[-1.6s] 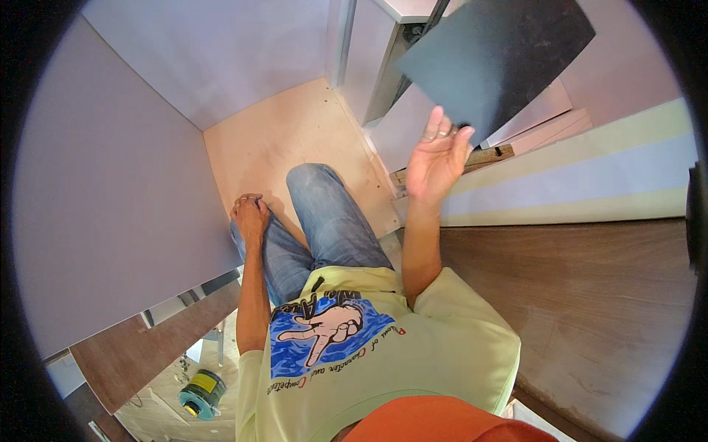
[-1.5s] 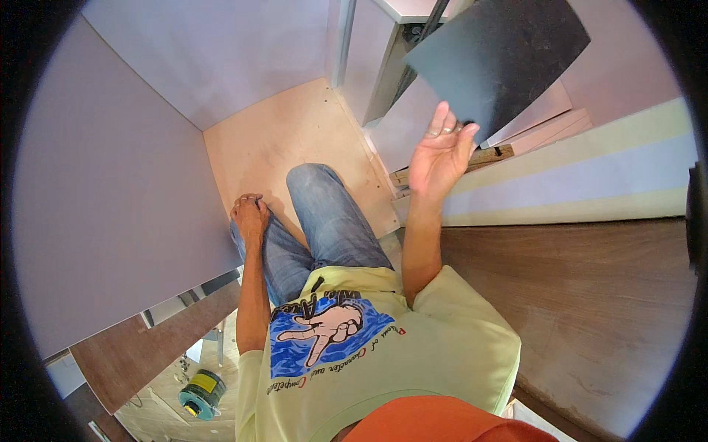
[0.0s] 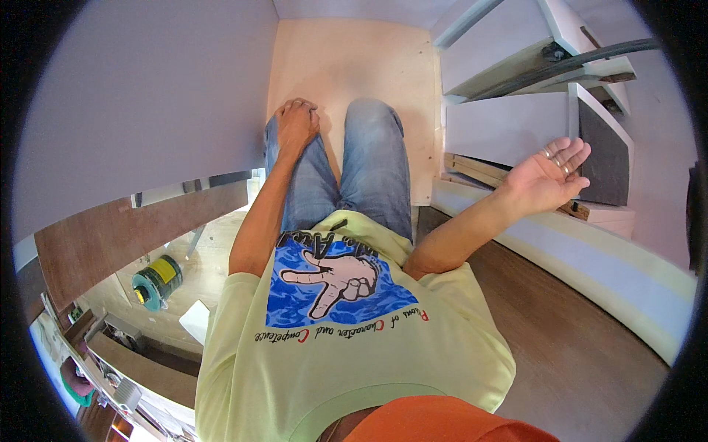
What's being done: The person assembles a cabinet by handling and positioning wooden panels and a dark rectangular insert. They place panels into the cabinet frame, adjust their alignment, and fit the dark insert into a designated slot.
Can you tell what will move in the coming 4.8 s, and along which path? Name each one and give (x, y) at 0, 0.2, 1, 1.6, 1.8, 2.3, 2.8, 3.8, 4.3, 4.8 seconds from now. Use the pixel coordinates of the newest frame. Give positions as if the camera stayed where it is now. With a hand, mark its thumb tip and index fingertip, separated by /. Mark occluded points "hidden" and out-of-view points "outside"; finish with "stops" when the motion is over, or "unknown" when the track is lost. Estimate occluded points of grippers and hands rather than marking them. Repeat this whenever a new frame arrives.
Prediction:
left hand: (313, 114)/(311, 108) (313, 114)/(312, 108) (315, 116)/(315, 110) (292, 65)/(292, 59) (289, 51)/(290, 47) (288, 51)/(288, 50) (288, 46)/(287, 45) (319, 65)/(316, 56) (345, 144)/(342, 130) (279, 177)/(276, 164)
right hand: (588, 188)/(583, 155) (585, 183)/(579, 151) (375, 109)/(382, 94) (367, 115)/(373, 103) (367, 117)/(372, 106) (372, 117)/(374, 107) (372, 117)/(375, 106) (375, 108)/(379, 101) (366, 108)/(368, 95) (302, 90)/(302, 72)

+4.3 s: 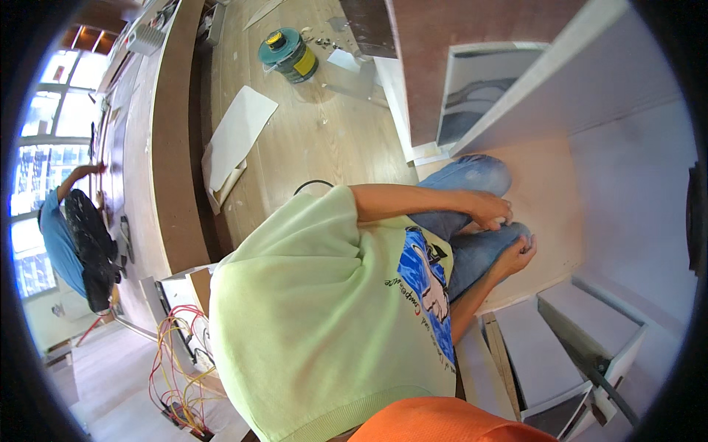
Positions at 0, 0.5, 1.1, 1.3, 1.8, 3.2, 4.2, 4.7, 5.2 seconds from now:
left hand: (497, 230)/(505, 224) (457, 178)/(466, 172) (381, 138)/(381, 137) (375, 115)/(373, 114) (385, 116)/(389, 103) (372, 164)/(376, 161) (341, 163)/(343, 156) (337, 135)/(339, 129) (295, 100)/(295, 94)
right hand: (527, 238)/(534, 236) (539, 187)/(550, 182) (533, 212)/(541, 208) (520, 213)/(529, 209) (511, 226)/(521, 222) (529, 267)/(535, 268) (527, 260)/(535, 258) (487, 197)/(498, 194) (476, 187)/(487, 182)

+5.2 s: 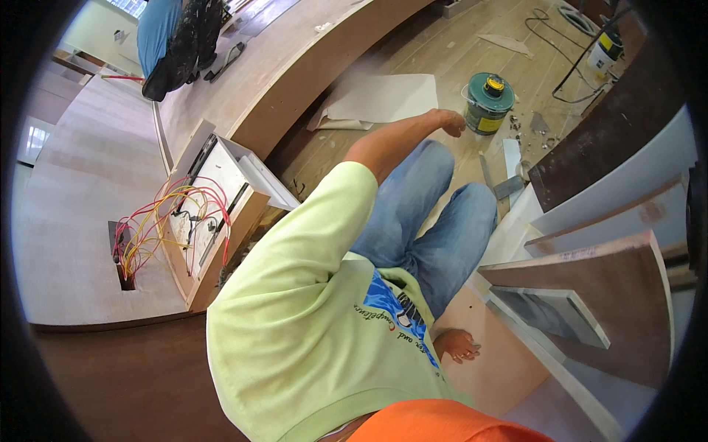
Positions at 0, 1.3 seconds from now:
left hand: (455, 140)/(459, 134) (505, 95)/(506, 88)
right hand: (475, 332)/(483, 337) (455, 314)/(467, 327)

